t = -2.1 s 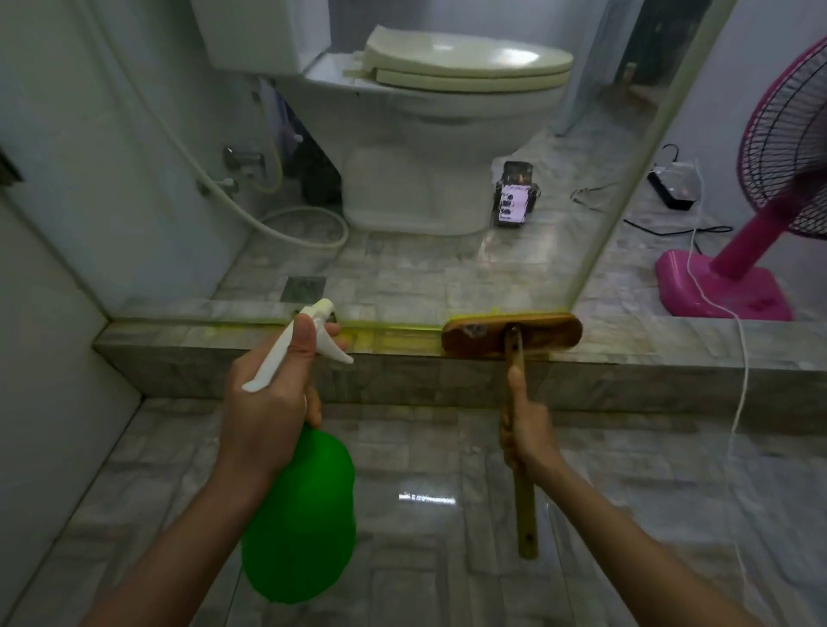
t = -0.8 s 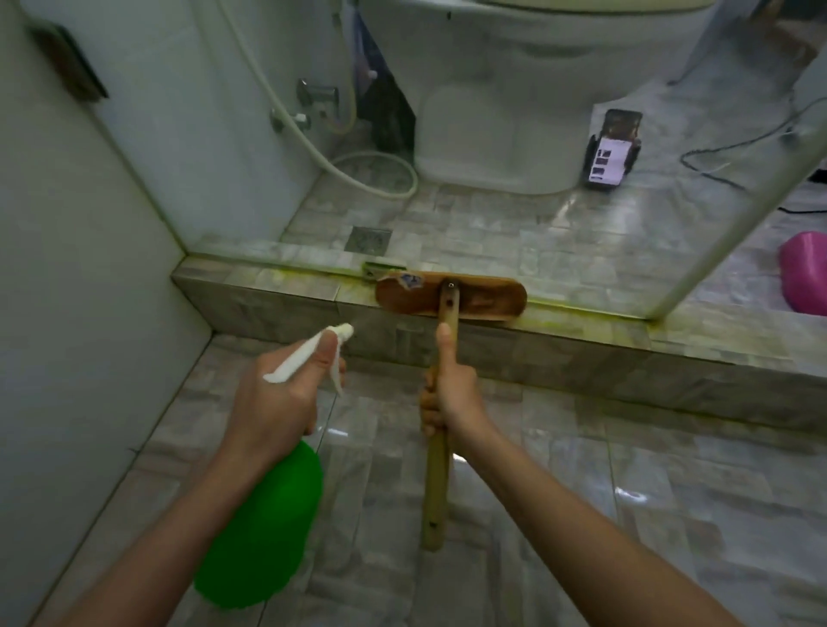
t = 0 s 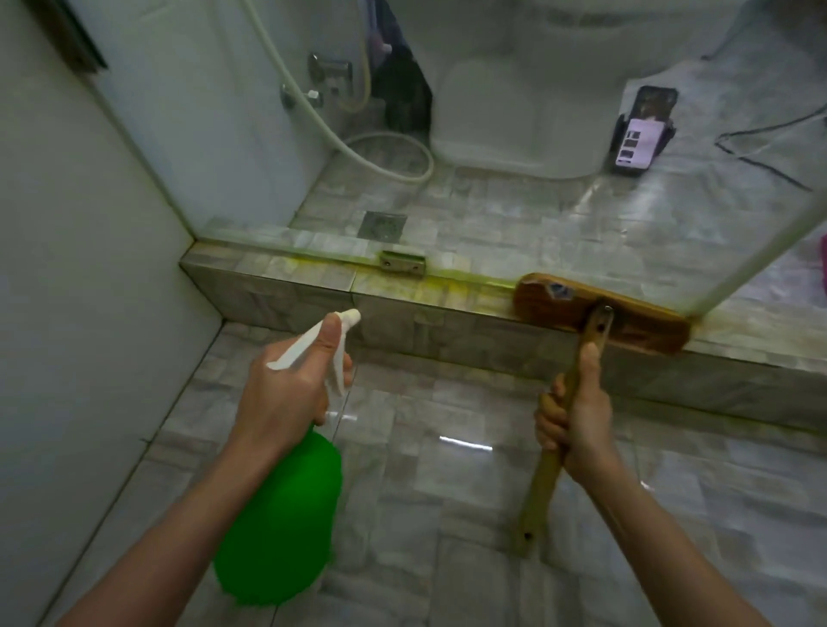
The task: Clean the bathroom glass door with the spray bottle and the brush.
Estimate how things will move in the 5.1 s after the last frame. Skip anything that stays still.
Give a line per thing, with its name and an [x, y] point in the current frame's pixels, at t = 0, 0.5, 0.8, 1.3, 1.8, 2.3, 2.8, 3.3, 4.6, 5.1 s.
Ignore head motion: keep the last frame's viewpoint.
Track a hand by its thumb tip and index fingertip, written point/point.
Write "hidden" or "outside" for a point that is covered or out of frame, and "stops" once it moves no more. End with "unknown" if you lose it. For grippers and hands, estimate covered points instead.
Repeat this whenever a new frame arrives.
green spray bottle with white trigger: [284, 498] [144, 537] [122, 531] [263, 511] [339, 431] outside hidden hidden hidden hidden
wooden scrub brush with yellow bristles: [597, 331] [416, 299] [285, 277] [522, 318] [611, 91] outside hidden hidden hidden hidden
left hand: [331, 307]/[358, 344] [143, 322]/[202, 347] [100, 326]/[167, 338] [286, 320]/[331, 330] [371, 196]/[415, 254] unknown
right hand: [582, 342]/[563, 393] [406, 308]/[396, 362] [274, 287]/[278, 339] [523, 332]/[518, 392] [589, 146]/[570, 235] outside/[697, 140] unknown

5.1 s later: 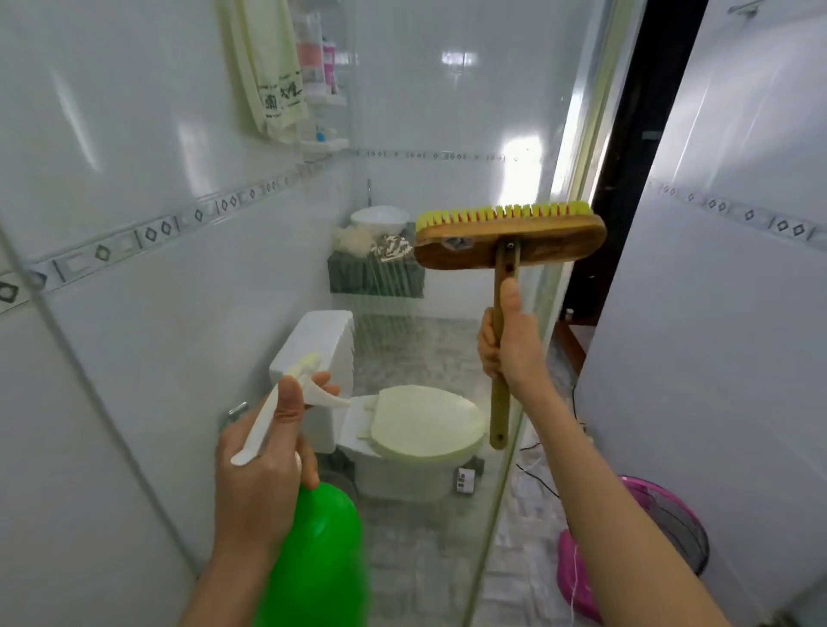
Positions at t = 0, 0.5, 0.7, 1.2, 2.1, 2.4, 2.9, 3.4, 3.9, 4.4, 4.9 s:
green spray bottle with white trigger: [314, 543] [304, 566] [305, 596] outside outside outside [106, 604] outside outside outside outside
wooden scrub brush with yellow bristles: [508, 261] [502, 324] [495, 403] [467, 462] [336, 437] [250, 346] [341, 329] [329, 363] [338, 426] [348, 454] [308, 464]
left hand: [283, 379]/[331, 369] [275, 395]/[325, 399] [284, 416]/[330, 414] [267, 497]/[310, 486] outside/[67, 474] outside/[81, 461] [90, 467]/[150, 455] [144, 481]/[188, 468] [219, 561]/[254, 534] outside/[309, 599] outside
right hand: [506, 281]/[497, 340] [500, 341]/[492, 391] [491, 416]/[486, 470] [462, 477]/[463, 523] [332, 459]/[350, 495] [254, 372]/[276, 409] [335, 350]/[338, 393] [324, 388]/[342, 430] [340, 450]/[365, 486] [354, 478]/[380, 511] [310, 487]/[335, 525]

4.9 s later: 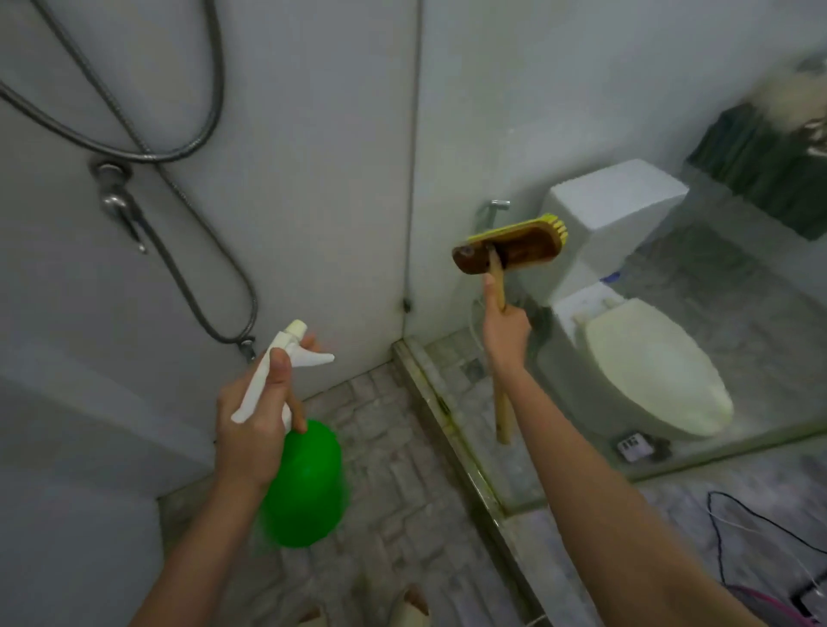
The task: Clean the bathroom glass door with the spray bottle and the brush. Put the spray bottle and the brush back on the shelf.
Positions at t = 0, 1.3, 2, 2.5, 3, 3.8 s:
wooden scrub brush with yellow bristles: [499, 260] hidden hidden hidden outside outside

